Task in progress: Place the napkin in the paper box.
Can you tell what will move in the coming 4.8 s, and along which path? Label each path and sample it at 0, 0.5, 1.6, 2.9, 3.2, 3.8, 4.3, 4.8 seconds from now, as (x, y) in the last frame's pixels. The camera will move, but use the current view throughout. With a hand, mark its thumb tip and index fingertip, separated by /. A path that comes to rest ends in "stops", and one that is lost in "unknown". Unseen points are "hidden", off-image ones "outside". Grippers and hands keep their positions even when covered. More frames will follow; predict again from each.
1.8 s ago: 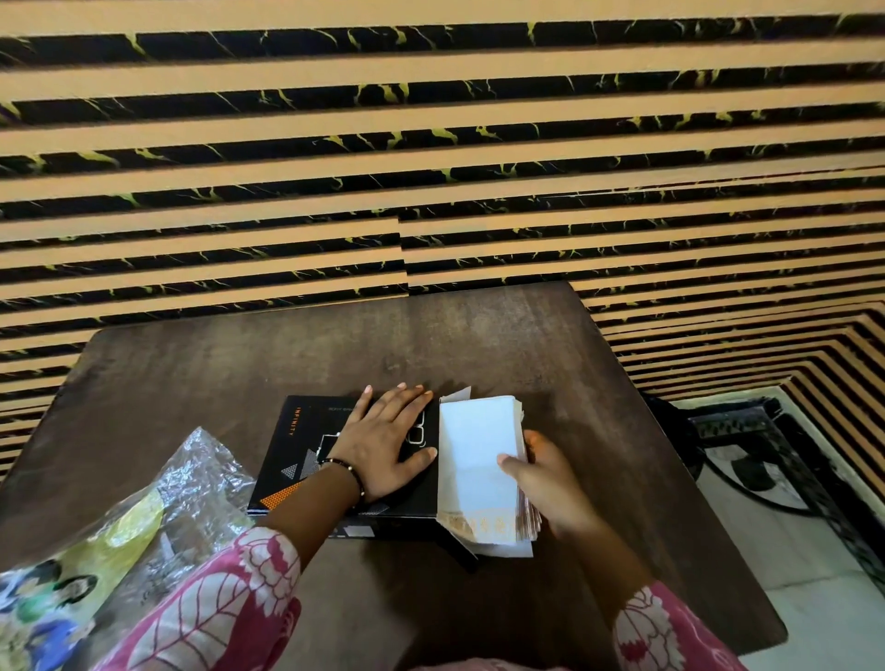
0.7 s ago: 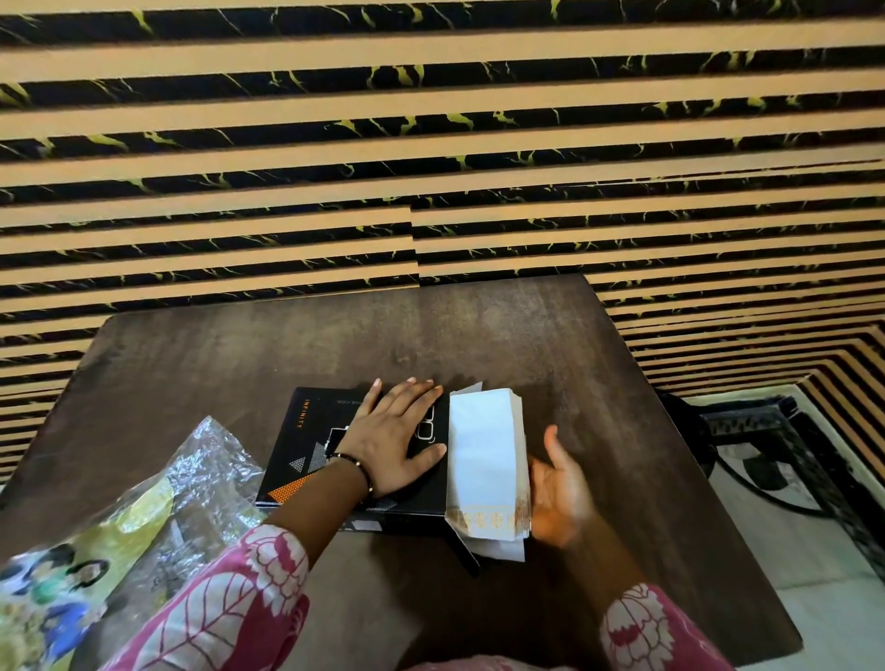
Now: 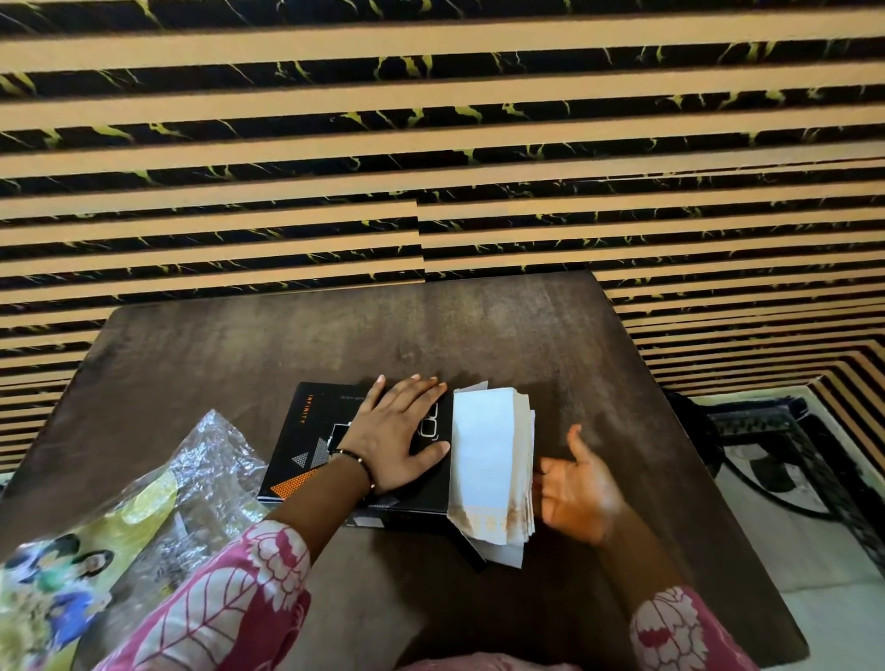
black paper box with orange triangles: (364, 454) (364, 454) (362, 453) (360, 451) (361, 453) (408, 476) (432, 497) (429, 494)
left hand: (445, 442)/(443, 380) (445, 442)/(443, 379) (443, 440)/(440, 377) (442, 441)/(439, 377) (401, 412)/(409, 363) (375, 445)/(352, 399) (512, 463)/(516, 409) (515, 454)/(509, 434)
right hand: (568, 424)/(502, 457) (556, 414)/(484, 447) (488, 453)/(488, 449) (442, 469)/(419, 447) (509, 399)/(494, 384) (499, 432)/(479, 444) (539, 486)/(500, 454) (564, 555)/(547, 508)

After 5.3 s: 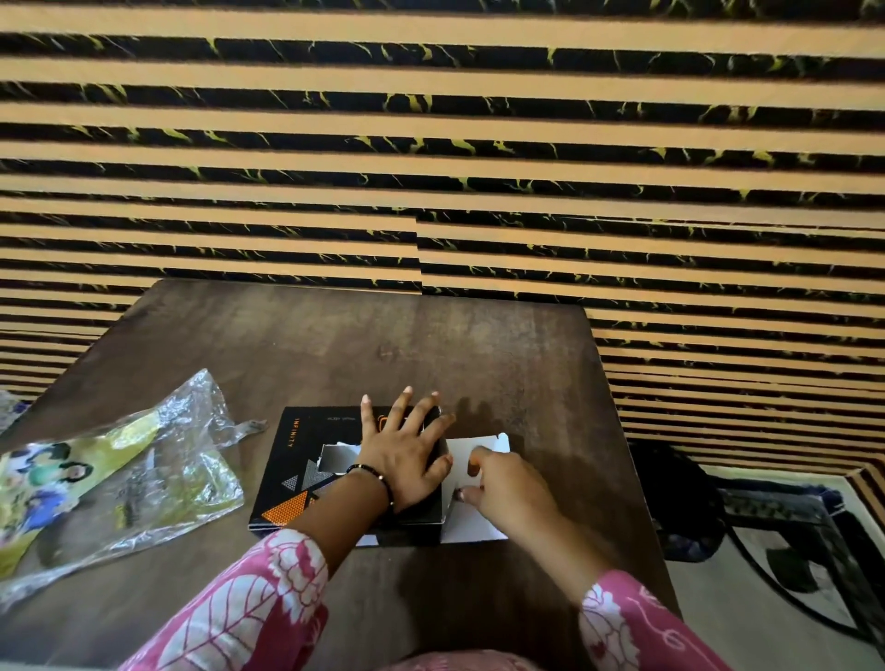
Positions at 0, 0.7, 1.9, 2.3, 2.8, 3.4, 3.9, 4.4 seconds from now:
black paper box with orange triangles: (354, 472) (350, 472) (354, 472) (358, 472) (370, 473) (362, 474) (378, 383) (378, 330)
left hand: (452, 453)/(452, 409) (452, 484)/(453, 414) (440, 432)/(437, 385) (438, 430)/(441, 390) (313, 427)/(289, 389) (275, 446)/(289, 425) (313, 340)/(320, 334) (328, 303)/(325, 291)
right hand: (460, 484)/(470, 471) (501, 470)/(503, 458) (451, 476)/(465, 421) (432, 478)/(454, 443) (461, 448)/(456, 433) (426, 472)/(430, 447) (416, 389)/(437, 359) (408, 328)/(428, 308)

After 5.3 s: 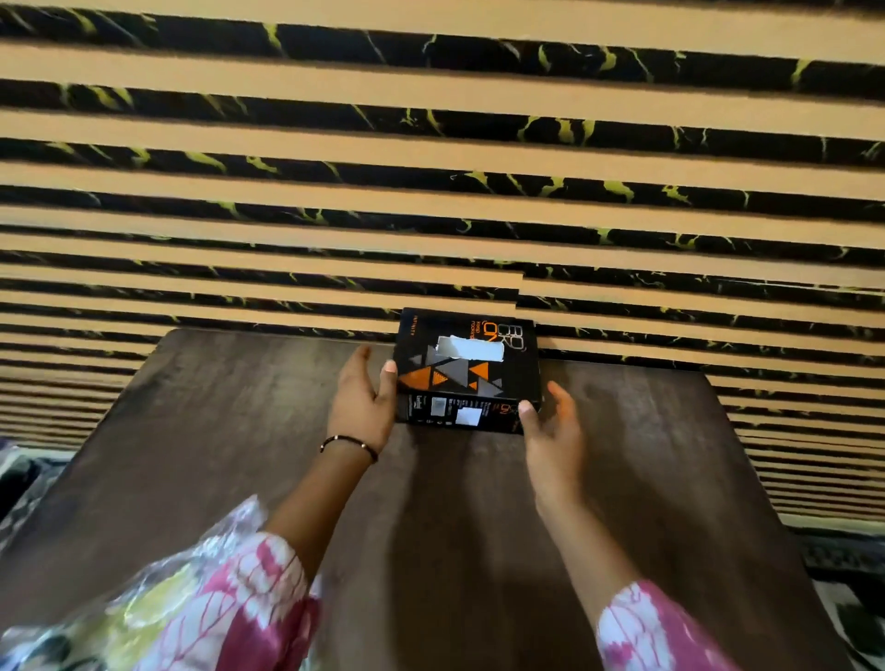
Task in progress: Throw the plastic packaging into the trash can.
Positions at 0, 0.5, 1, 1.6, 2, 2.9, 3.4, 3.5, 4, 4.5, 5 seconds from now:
clear plastic packaging with yellow print: (149, 598) (149, 598) (263, 589) (344, 576) (402, 643) outside outside outside outside outside (883, 573)
left hand: (389, 364)/(369, 346) outside outside outside outside outside outside outside outside outside (854, 593)/(818, 569)
right hand: (519, 407)/(542, 385) (339, 670)/(341, 634) outside outside/(379, 587) outside outside outside outside outside outside outside

